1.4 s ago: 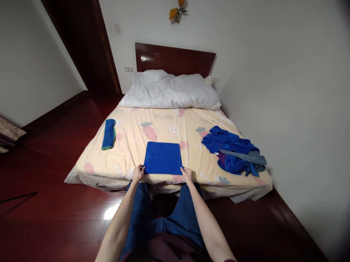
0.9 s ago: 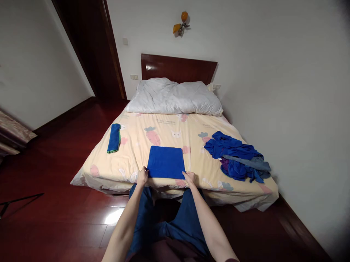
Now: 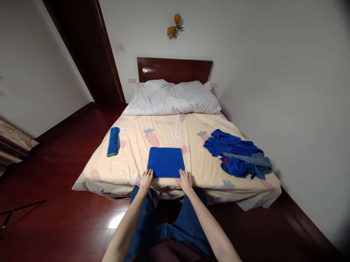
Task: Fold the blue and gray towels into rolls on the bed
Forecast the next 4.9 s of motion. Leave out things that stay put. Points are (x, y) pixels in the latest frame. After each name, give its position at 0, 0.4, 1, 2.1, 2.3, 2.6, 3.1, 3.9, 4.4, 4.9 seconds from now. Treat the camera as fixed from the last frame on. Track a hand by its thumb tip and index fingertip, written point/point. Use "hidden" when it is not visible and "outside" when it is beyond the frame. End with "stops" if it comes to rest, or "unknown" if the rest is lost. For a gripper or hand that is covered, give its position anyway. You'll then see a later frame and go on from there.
left hand: (149, 177)/(154, 169) (148, 177)/(153, 173) (148, 174)/(148, 171) (148, 172)/(148, 173) (148, 173)/(148, 173) (149, 175)/(152, 171) (148, 178)/(152, 168) (149, 167)/(150, 169) (149, 167)/(149, 171) (149, 169)/(147, 173)
right hand: (182, 177)/(178, 170) (185, 178)/(178, 173) (186, 177)/(184, 173) (185, 173)/(186, 174) (185, 173)/(186, 174) (186, 174)/(186, 171) (185, 178)/(181, 170) (186, 169)/(186, 171) (186, 168)/(188, 168) (185, 167)/(188, 171)

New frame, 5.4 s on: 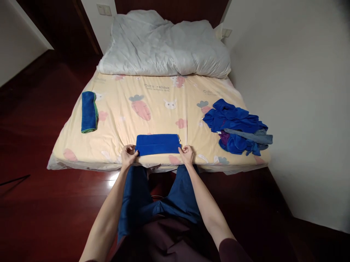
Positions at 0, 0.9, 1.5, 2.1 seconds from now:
left hand: (137, 150)/(133, 149) (137, 153)/(140, 145) (136, 147)/(135, 145) (135, 146)/(135, 144)
right hand: (180, 147)/(183, 148) (180, 152)/(177, 143) (181, 147)/(180, 147) (180, 146)/(180, 146)

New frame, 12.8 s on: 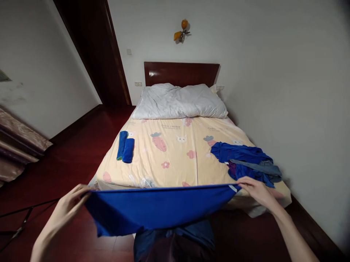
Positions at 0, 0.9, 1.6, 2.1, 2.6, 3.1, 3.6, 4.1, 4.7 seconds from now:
blue towel: (161, 207) (172, 206) (176, 144) (176, 162) (176, 167) stops
left hand: (90, 194)/(94, 192) (100, 197)/(100, 198) (123, 141)/(124, 139) (136, 173)/(138, 172) (131, 178)/(135, 177) (154, 170)/(154, 163) (171, 172)/(171, 164) (156, 170)/(153, 163) (147, 169)/(142, 163)
right hand: (238, 184)/(236, 185) (259, 198)/(256, 197) (235, 148)/(232, 147) (220, 173)/(219, 175) (222, 185)/(219, 184) (197, 168)/(197, 162) (172, 170)/(173, 163) (191, 169)/(193, 164) (209, 171)/(212, 166)

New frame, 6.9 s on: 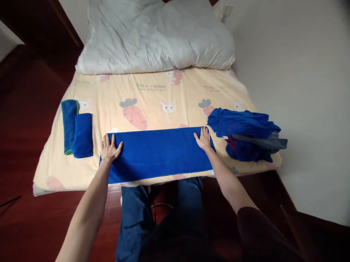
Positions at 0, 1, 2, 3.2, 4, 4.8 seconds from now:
blue towel: (157, 154) (157, 154) (157, 154) (163, 153) (164, 152) (156, 155)
left hand: (122, 143)/(113, 135) (122, 188)/(115, 174) (169, 187)/(169, 186) (165, 177)/(167, 172) (165, 179)/(167, 177) (78, 175)/(84, 170)
right hand: (196, 134)/(203, 128) (203, 171)/(205, 160) (189, 207)/(184, 206) (161, 131)/(161, 129) (160, 126)/(161, 125) (218, 86)/(215, 81)

